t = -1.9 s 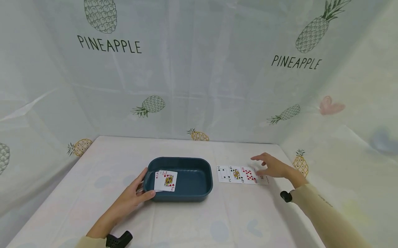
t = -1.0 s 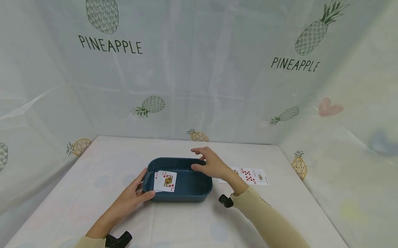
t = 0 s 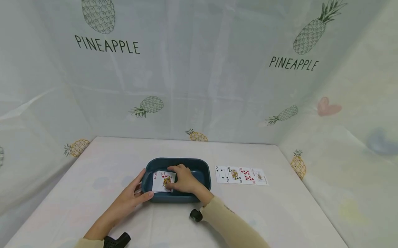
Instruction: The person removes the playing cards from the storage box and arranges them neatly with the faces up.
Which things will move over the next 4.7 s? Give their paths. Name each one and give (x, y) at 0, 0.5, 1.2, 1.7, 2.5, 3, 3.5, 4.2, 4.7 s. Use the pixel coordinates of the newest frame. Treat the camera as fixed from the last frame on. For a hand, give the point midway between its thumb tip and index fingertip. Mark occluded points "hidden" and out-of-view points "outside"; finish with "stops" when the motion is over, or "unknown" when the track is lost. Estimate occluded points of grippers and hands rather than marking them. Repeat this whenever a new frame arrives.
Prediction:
jack of hearts card: (167, 181) (167, 182) (171, 181) (173, 181) (195, 168) (219, 167) (243, 172) (271, 176) (273, 179)
right hand: (166, 180) (166, 183) (169, 184) (172, 183) (194, 170) (220, 169) (245, 174) (274, 180) (277, 182)

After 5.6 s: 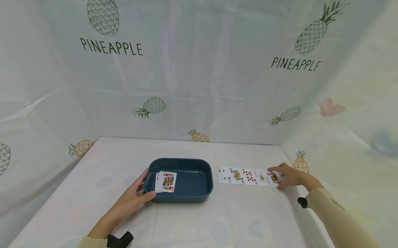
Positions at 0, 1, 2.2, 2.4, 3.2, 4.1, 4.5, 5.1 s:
king of hearts card: (169, 182) (169, 182) (169, 182) (169, 182) (167, 180) (175, 181) (179, 175) (203, 172)
right hand: (277, 181) (255, 162) (176, 166) (172, 171) (163, 181) (173, 183) (178, 178) (202, 174)

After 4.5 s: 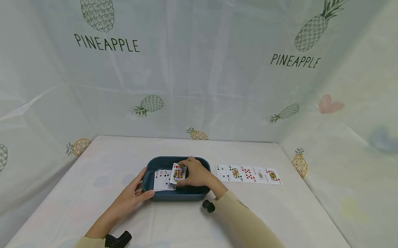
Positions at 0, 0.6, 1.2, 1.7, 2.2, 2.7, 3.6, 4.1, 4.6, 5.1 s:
king of hearts card: (178, 174) (201, 171) (228, 184) (227, 189) stops
right hand: (177, 177) (201, 173) (228, 187) (227, 193) (227, 196) (227, 196) (228, 196) (226, 185) (198, 169) (174, 173)

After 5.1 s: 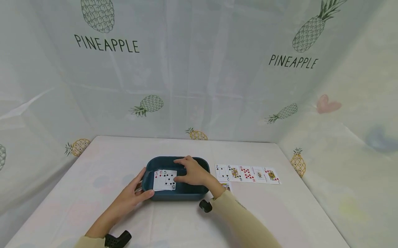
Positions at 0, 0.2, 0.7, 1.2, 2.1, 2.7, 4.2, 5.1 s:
five of spades card: (169, 180) (169, 180) (169, 180) (172, 180) (179, 172) (208, 167) (240, 190) (239, 191)
right hand: (174, 172) (170, 175) (167, 181) (169, 182) (178, 174) (207, 169) (242, 194) (243, 196)

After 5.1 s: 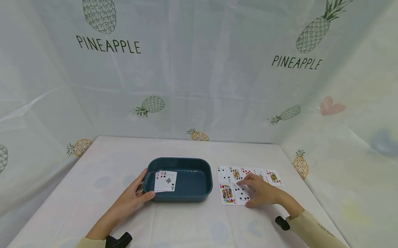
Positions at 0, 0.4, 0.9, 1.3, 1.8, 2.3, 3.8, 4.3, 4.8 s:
ace of spades card: (169, 180) (169, 180) (169, 180) (169, 180) (169, 180) (169, 180) (174, 180) (180, 178) (195, 172)
right hand: (244, 198) (244, 198) (239, 188) (219, 177) (193, 168) (172, 176) (173, 183) (179, 180) (194, 174)

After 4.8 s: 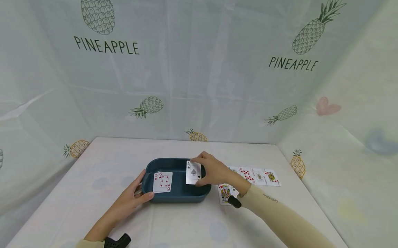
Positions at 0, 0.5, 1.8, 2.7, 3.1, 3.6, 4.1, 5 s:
ace of spades card: (193, 172) (223, 174) (255, 195) stops
right hand: (193, 174) (224, 177) (257, 200) (250, 188) (226, 174) (192, 168) (172, 175) (161, 184)

